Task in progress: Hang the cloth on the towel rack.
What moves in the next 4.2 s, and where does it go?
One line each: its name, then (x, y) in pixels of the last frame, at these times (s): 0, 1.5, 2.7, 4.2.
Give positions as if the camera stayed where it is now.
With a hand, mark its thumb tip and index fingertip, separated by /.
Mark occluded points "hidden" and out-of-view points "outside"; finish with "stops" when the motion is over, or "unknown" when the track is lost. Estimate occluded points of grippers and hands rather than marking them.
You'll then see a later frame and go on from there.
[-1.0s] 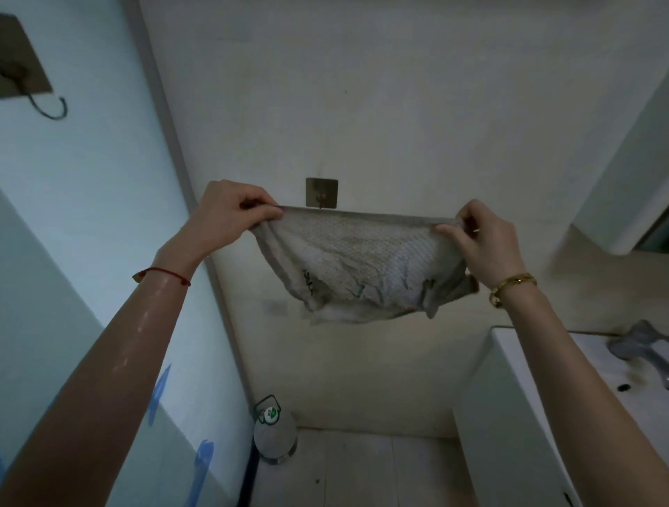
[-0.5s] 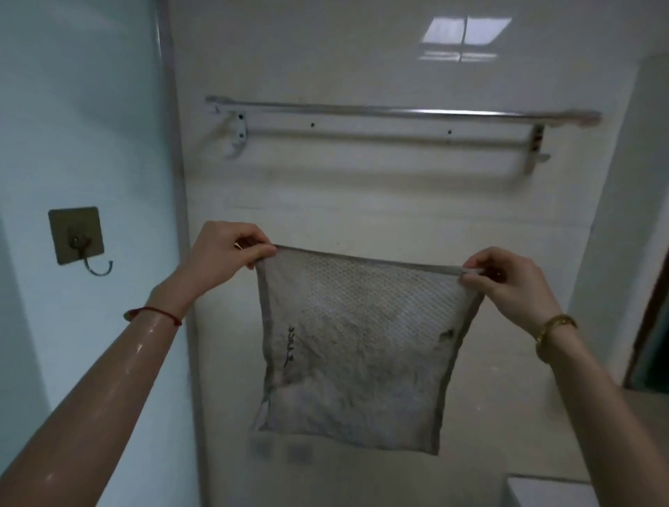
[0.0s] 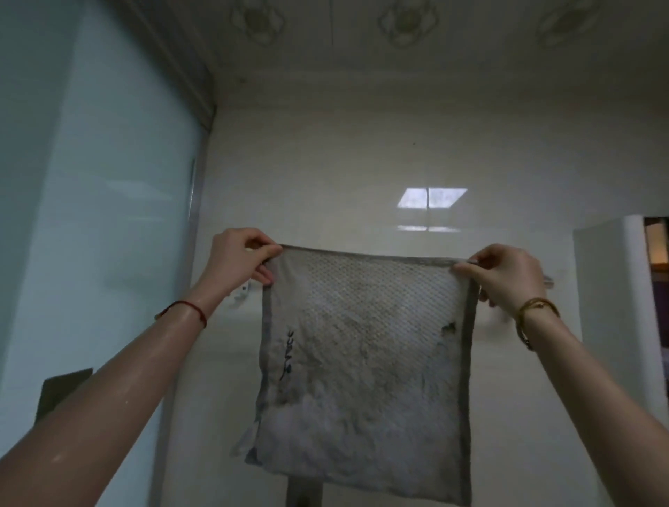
gray cloth: (366, 371) (376, 214) (370, 233) (363, 307)
left hand: (277, 249)/(275, 251) (299, 136)/(299, 139) (285, 152)/(284, 152) (271, 347)/(256, 330)
right hand: (450, 265)/(465, 266) (460, 150)/(474, 150) (457, 147)/(469, 147) (452, 368)/(464, 352)

